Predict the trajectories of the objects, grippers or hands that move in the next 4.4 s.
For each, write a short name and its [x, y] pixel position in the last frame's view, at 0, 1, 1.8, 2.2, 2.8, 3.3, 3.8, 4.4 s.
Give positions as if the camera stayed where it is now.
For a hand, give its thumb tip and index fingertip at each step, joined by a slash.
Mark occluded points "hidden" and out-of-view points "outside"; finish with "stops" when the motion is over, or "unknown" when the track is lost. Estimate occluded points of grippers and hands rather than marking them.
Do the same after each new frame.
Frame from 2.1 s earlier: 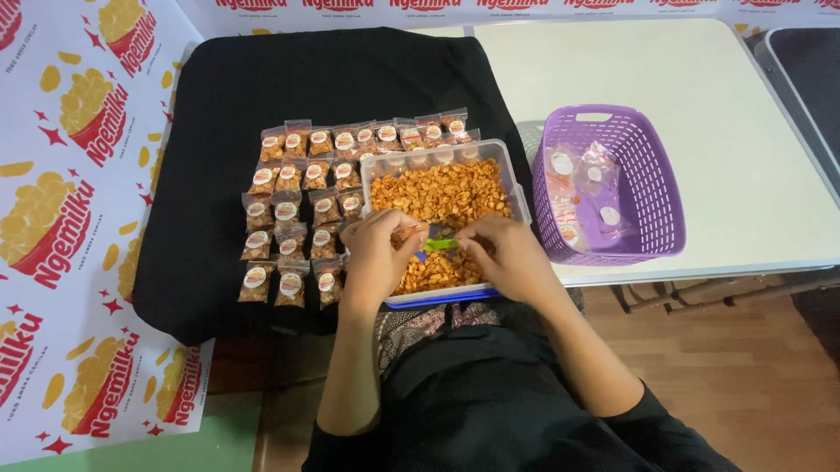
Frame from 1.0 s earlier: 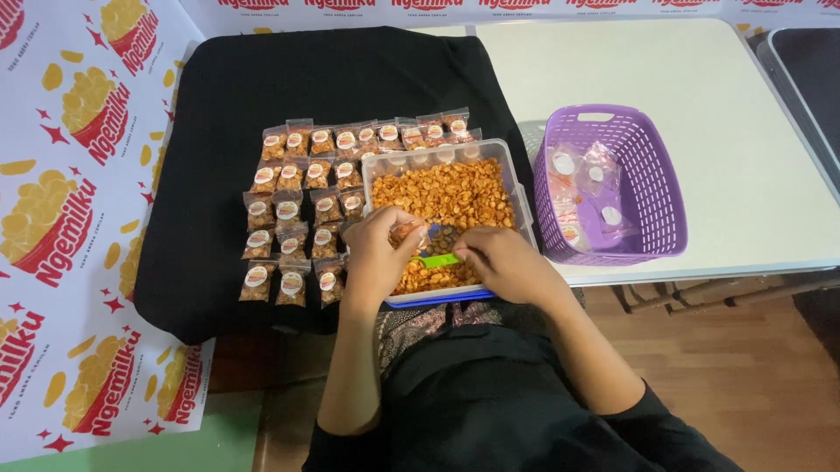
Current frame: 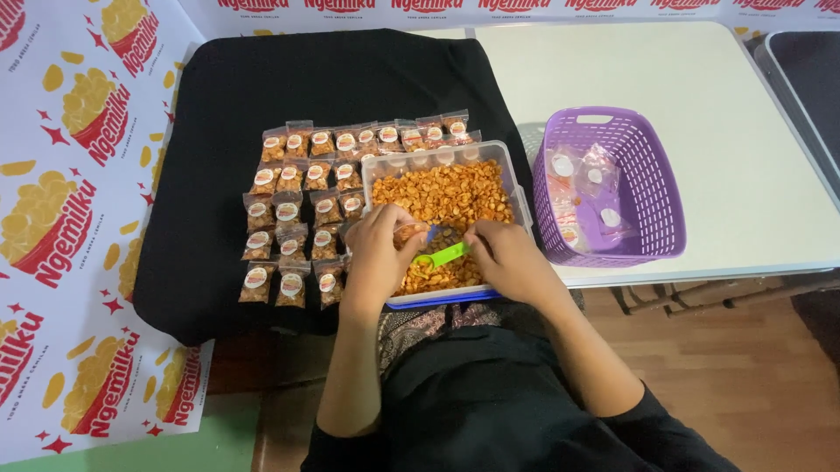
green plastic measuring spoon: [445, 254] [455, 229] [451, 230] [448, 235] [433, 247] [441, 238] stops
small clear snack bag with round label: [411, 236] [415, 243] [417, 244] stops
left hand: [422, 233]/[409, 230] [419, 244]/[408, 180] [425, 248]/[417, 194] [427, 250]/[420, 195] [425, 250]/[425, 199] [424, 248]/[420, 199] [426, 251]/[425, 199] [424, 251]/[419, 199]
right hand: [471, 239]/[473, 252] [493, 213]/[483, 229] [483, 214]/[476, 221] [472, 228]/[471, 228] [455, 249]/[452, 246] [467, 247]/[466, 242] [459, 242]/[461, 243] [462, 250]/[461, 245]

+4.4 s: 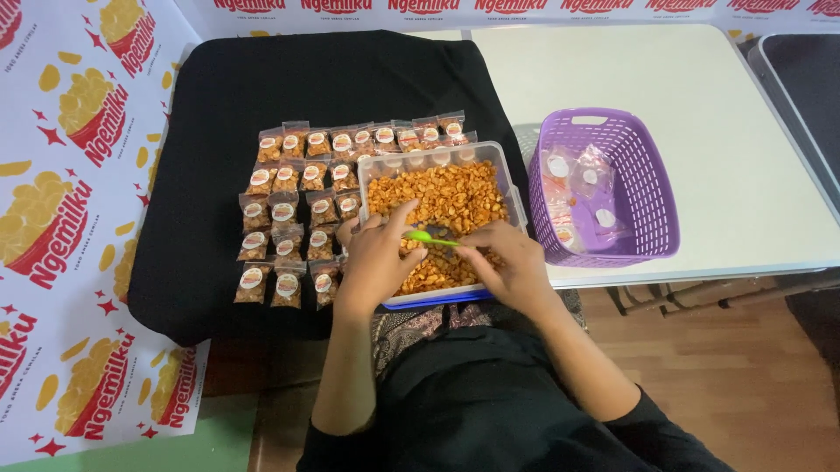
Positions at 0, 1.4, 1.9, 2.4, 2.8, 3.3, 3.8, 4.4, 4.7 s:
green plastic measuring spoon: [434, 240] [443, 244] [439, 253] [436, 246] [423, 250] [433, 234] [460, 244] [453, 248] [453, 249]
small clear snack bag with round label: [412, 250] [411, 251] [410, 251] [410, 251] [409, 256] [414, 255] [416, 259] [422, 258] [430, 260]
left hand: [420, 251]/[415, 199] [424, 246]/[418, 200] [424, 250]/[418, 200] [422, 251]/[421, 203] [419, 249]/[420, 207] [422, 243]/[416, 200] [422, 241]/[419, 201] [420, 246]/[427, 215] [433, 255]/[442, 221]

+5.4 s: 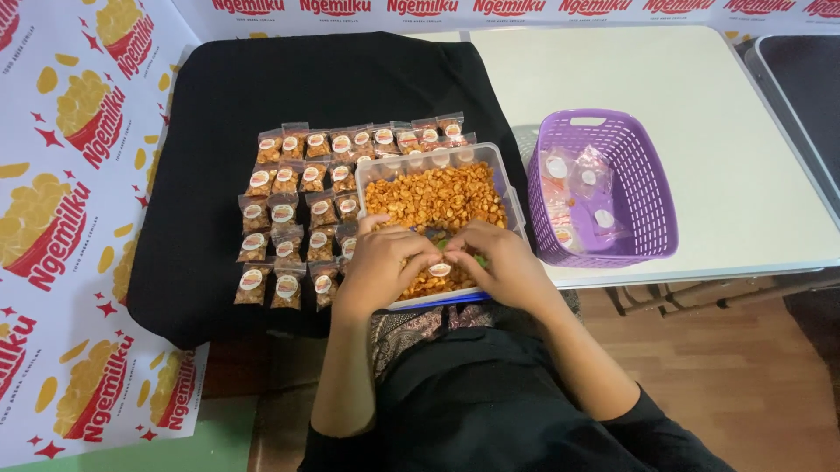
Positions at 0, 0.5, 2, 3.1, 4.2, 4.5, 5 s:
small clear snack bag with round label: [438, 269] [452, 269] [442, 273] [446, 277] [448, 278] [455, 278] [436, 276]
right hand: [451, 253]/[450, 256] [458, 248]/[460, 253] [454, 250]/[457, 257] [451, 256]/[453, 268] [447, 258]/[456, 270] [453, 255]/[465, 267] [447, 260]/[450, 261]

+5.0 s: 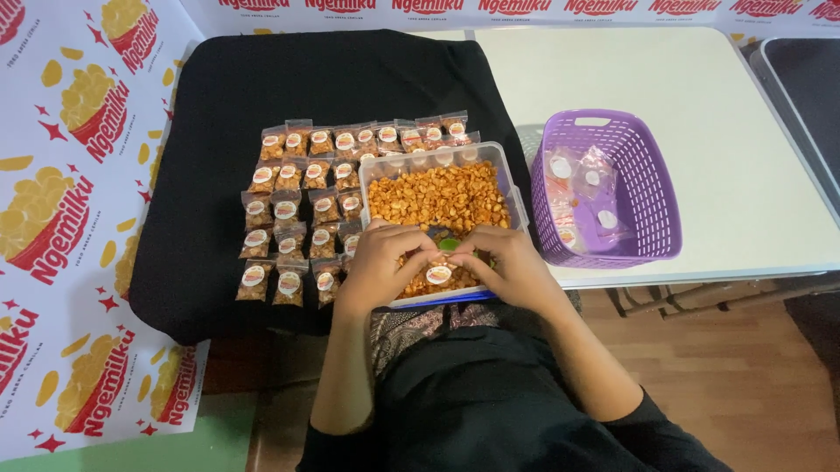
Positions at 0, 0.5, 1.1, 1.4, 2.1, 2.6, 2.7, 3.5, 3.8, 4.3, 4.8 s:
green plastic measuring spoon: [454, 246] [454, 246] [454, 246] [454, 246] [454, 246] [454, 246] [454, 246] [454, 246] [454, 246] [465, 250] [471, 251]
small clear snack bag with round label: [438, 274] [451, 277] [444, 272] [438, 272] [438, 273] [440, 276] [441, 275] [430, 265] [433, 271] [418, 247] [197, 272]
left hand: [442, 250]/[435, 259] [448, 254]/[443, 262] [443, 250]/[436, 264] [443, 251]/[433, 261] [440, 251]/[431, 259] [438, 249]/[431, 262] [436, 247]/[431, 260] [425, 236]/[430, 251] [436, 246]/[435, 255] [421, 251]/[421, 237] [188, 277]/[192, 288]
right hand: [450, 258]/[453, 259] [454, 257]/[467, 263] [449, 259]/[451, 258] [450, 260]/[449, 259] [451, 263]/[451, 260] [453, 266]/[462, 270] [455, 264]/[464, 269] [456, 262]/[456, 250] [451, 263]/[450, 261] [460, 252]/[457, 239] [492, 270]/[480, 257]

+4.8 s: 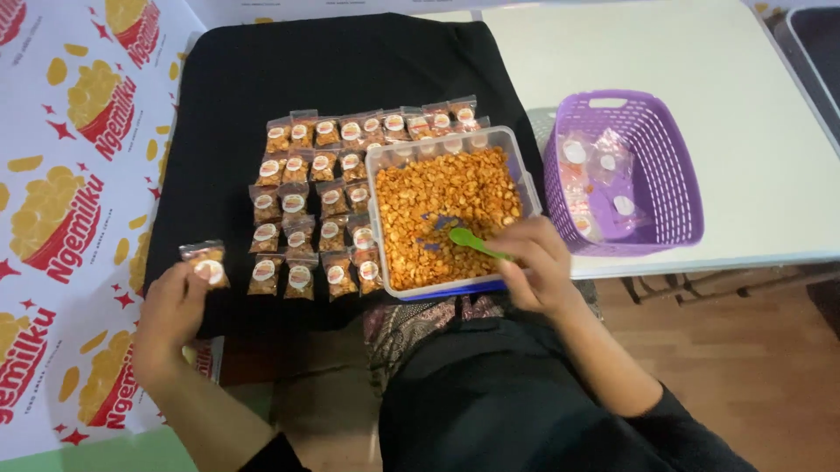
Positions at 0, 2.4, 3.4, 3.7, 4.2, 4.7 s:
small clear snack bag with round label: [206, 267] [229, 267] stops
small clear snack bag with round label: hidden [589, 200] [438, 295] [432, 236] [442, 219] [442, 210]
left hand: [198, 272]/[203, 282] [383, 407]/[370, 389] [435, 269]/[460, 256] [457, 225]/[455, 229] [453, 212]/[455, 199] [451, 224]/[442, 180]
right hand: [501, 260]/[489, 247] [589, 203]/[593, 213] [450, 300]/[465, 253] [467, 247]/[469, 226] [466, 220]/[449, 215] [470, 227]/[450, 204]

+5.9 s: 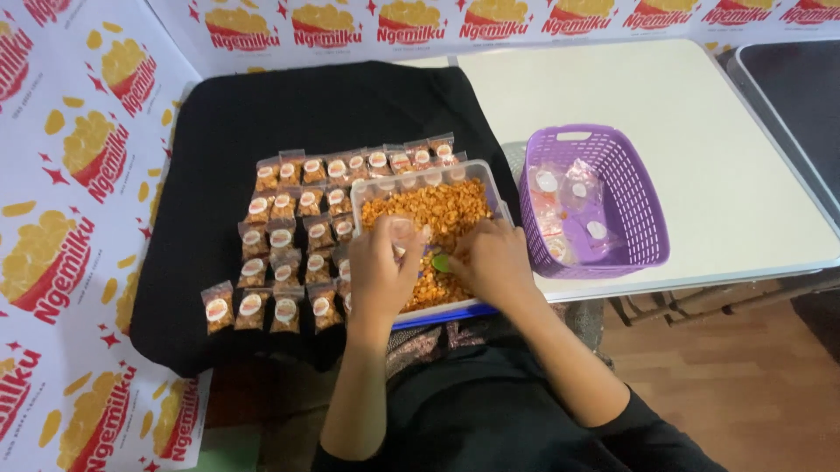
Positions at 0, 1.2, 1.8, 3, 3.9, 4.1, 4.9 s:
green plastic measuring spoon: [446, 264] [448, 249] [432, 265] [454, 235] [463, 232] [449, 249] [447, 264]
left hand: [428, 229]/[411, 234] [435, 243]/[418, 247] [436, 242]/[419, 234] [424, 246]/[415, 236] [434, 250]/[417, 244] [433, 245]/[417, 237] [426, 232]/[416, 238]
right hand: [448, 261]/[459, 257] [459, 244]/[451, 242] [456, 264]/[433, 261] [476, 233]/[463, 242] [466, 238]/[458, 230] [454, 257]/[449, 249] [466, 247]/[463, 266]

